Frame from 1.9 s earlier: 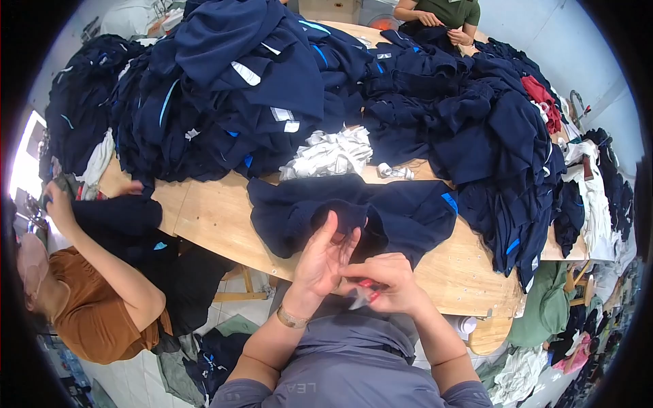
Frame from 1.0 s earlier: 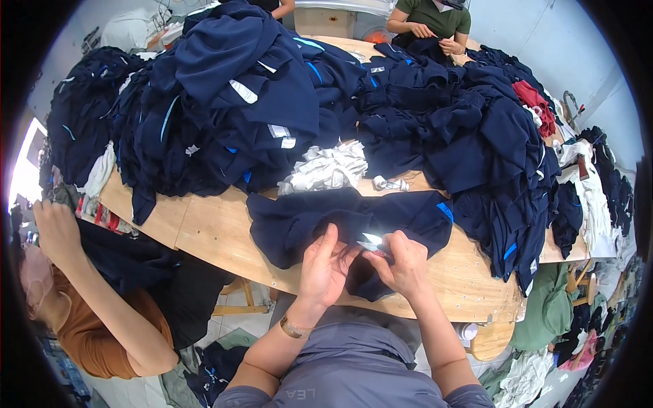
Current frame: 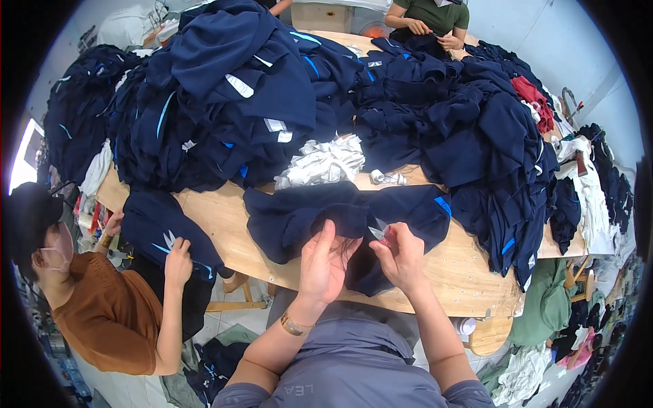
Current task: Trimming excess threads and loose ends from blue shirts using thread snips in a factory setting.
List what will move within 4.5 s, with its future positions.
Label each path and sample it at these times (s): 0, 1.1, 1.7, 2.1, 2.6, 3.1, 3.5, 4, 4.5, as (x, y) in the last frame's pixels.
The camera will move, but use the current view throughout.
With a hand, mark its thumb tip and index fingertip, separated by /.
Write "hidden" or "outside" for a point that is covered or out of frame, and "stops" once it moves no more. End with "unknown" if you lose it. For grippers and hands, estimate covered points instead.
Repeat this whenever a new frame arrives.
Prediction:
red-handled thread snips: (383, 233) (374, 237) (374, 239) (370, 241) (370, 235) (387, 233) (373, 237) (379, 234) (371, 239)
right hand: (371, 240)/(388, 234) (363, 245)/(382, 243) (362, 246)/(383, 247) (359, 249)/(381, 248) (363, 244)/(381, 242) (373, 240)/(390, 238) (360, 246)/(383, 245) (366, 242)/(380, 241) (361, 245)/(379, 242)

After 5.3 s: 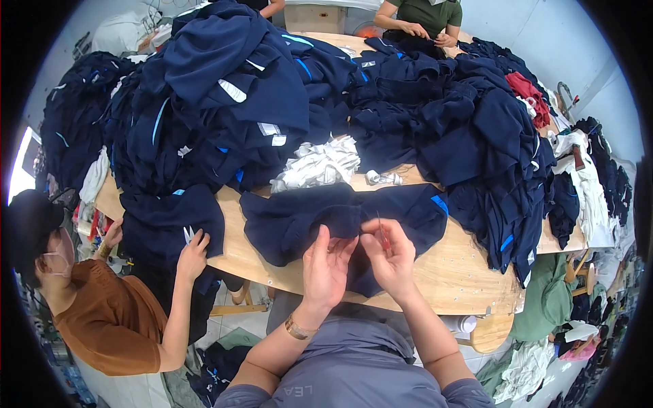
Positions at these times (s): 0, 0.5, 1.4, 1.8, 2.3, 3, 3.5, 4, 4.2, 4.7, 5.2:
red-handled thread snips: (384, 237) (389, 241) (372, 238) (357, 256) (367, 238) (379, 226) (336, 282) (362, 251) (375, 251) (370, 244) (363, 244)
left hand: (318, 231)/(341, 228) (317, 227)/(341, 224) (322, 228)/(335, 239) (321, 228)/(334, 237) (319, 224)/(334, 230) (323, 224)/(340, 229) (320, 225)/(339, 227) (328, 233)/(337, 244) (323, 230)/(335, 240) (319, 227)/(335, 230) (325, 230)/(337, 239)
right hand: (361, 240)/(366, 229) (364, 246)/(364, 247) (355, 238)/(349, 222) (356, 257)/(348, 242) (352, 248)/(373, 244) (357, 242)/(373, 232) (338, 279)/(340, 274) (350, 244)/(352, 230) (353, 249)/(355, 239) (357, 254)/(374, 245) (353, 254)/(374, 247)

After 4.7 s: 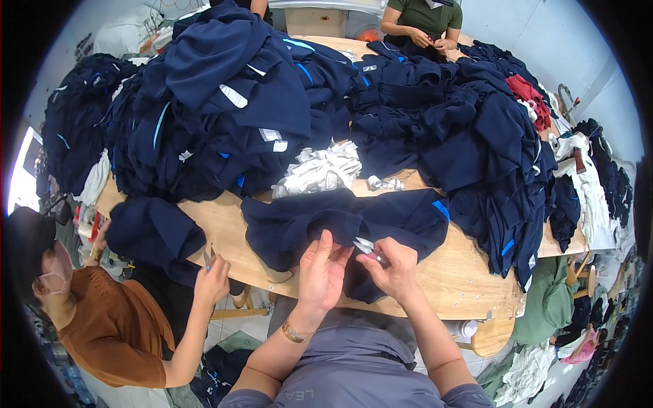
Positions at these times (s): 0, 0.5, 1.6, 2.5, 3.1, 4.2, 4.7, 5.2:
red-handled thread snips: (371, 250) (364, 249) (375, 243) (359, 245) (380, 224) (353, 243) stops
navy shirt with blue trim: (345, 226) (345, 226) (341, 229) stops
left hand: (321, 233)/(337, 236) (326, 237)/(338, 245) (322, 234)/(327, 238) (311, 234)/(316, 238) (306, 232)/(317, 231) (304, 234)/(316, 232) (304, 235)/(317, 234) (309, 238)/(318, 236)
right hand: (358, 260)/(375, 251) (354, 260)/(375, 253) (359, 235)/(359, 228) (340, 235)/(337, 232) (356, 231)/(357, 232) (343, 253)/(365, 245) stops

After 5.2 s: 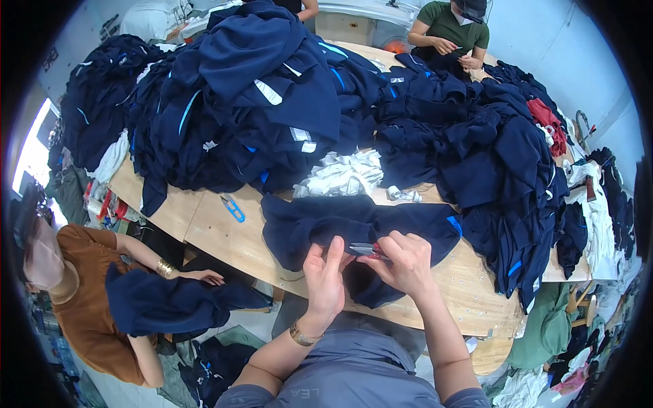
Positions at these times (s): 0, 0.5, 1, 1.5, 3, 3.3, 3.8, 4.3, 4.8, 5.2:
red-handled thread snips: (371, 250) (376, 249) (381, 247) (375, 246) (374, 248) (372, 247) (398, 230) (367, 256) (384, 270) (385, 245)
left hand: (331, 239)/(340, 238) (332, 237)/(341, 239) (336, 236)/(346, 240) (334, 239)/(346, 244) (333, 236)/(342, 247) (335, 236)/(344, 244) (327, 232)/(341, 235) (349, 247)/(340, 231) stops
right hand: (364, 259)/(385, 253) (365, 258)/(386, 252) (367, 258)/(387, 253) (366, 256)/(387, 250) (365, 258)/(386, 253) (364, 256)/(385, 252) (379, 232)/(383, 228) (368, 247)/(367, 228) (369, 261)/(371, 251) (371, 253)/(388, 251)

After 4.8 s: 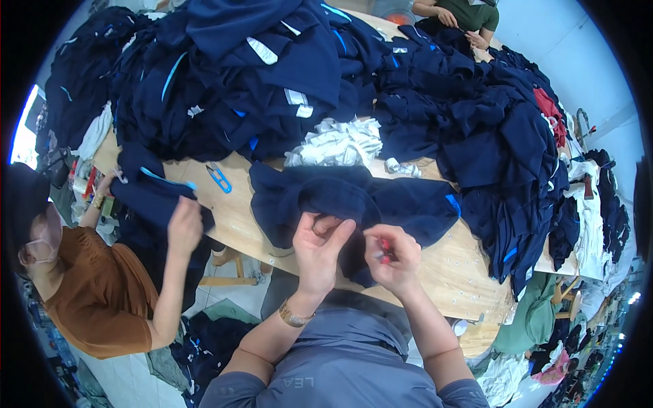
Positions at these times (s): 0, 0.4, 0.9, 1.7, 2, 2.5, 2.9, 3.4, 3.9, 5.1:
red-handled thread snips: (386, 251) (386, 222) (378, 226) (365, 235) (397, 237) (394, 205) (385, 212) (384, 222) (396, 208) (397, 218)
navy shirt with blue trim: (353, 208) (353, 208) (357, 206) (363, 208) (362, 209) (357, 209) (358, 207) (333, 219) (347, 204) (357, 209)
left hand: (351, 223)/(335, 203) (347, 222)/(336, 205) (353, 229)/(340, 211) (330, 214)/(340, 215) (337, 215)/(344, 209) (335, 216)/(344, 206) (338, 214)/(345, 204) (357, 214)/(360, 214) (328, 211)/(336, 215) (340, 218)/(355, 222)
right hand: (369, 240)/(372, 230) (371, 231)/(389, 229) (365, 237)/(389, 231) (359, 230)/(360, 206) (369, 226)/(372, 213) (369, 207)/(371, 200) (367, 204)/(366, 198) (377, 217)/(374, 205) (375, 207)/(372, 206) (370, 216)/(369, 215)

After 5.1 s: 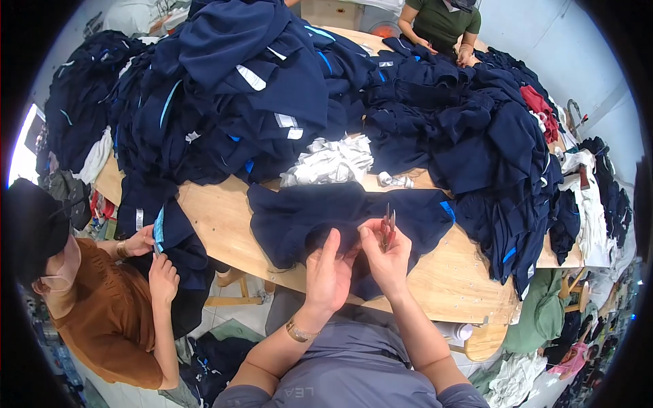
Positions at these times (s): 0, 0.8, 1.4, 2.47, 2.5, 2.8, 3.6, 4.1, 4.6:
red-handled thread snips: (388, 230) (386, 239) (397, 227) (363, 240) (363, 241) (366, 240) (365, 242) (382, 244) (380, 251)
right hand: (362, 229)/(361, 228) (362, 236)/(361, 230) (378, 234)/(381, 239) (358, 248)/(379, 249) (358, 248)/(380, 248) (360, 250)/(381, 248) (358, 250)/(379, 248) (355, 244)/(370, 224) (361, 254)/(370, 247)

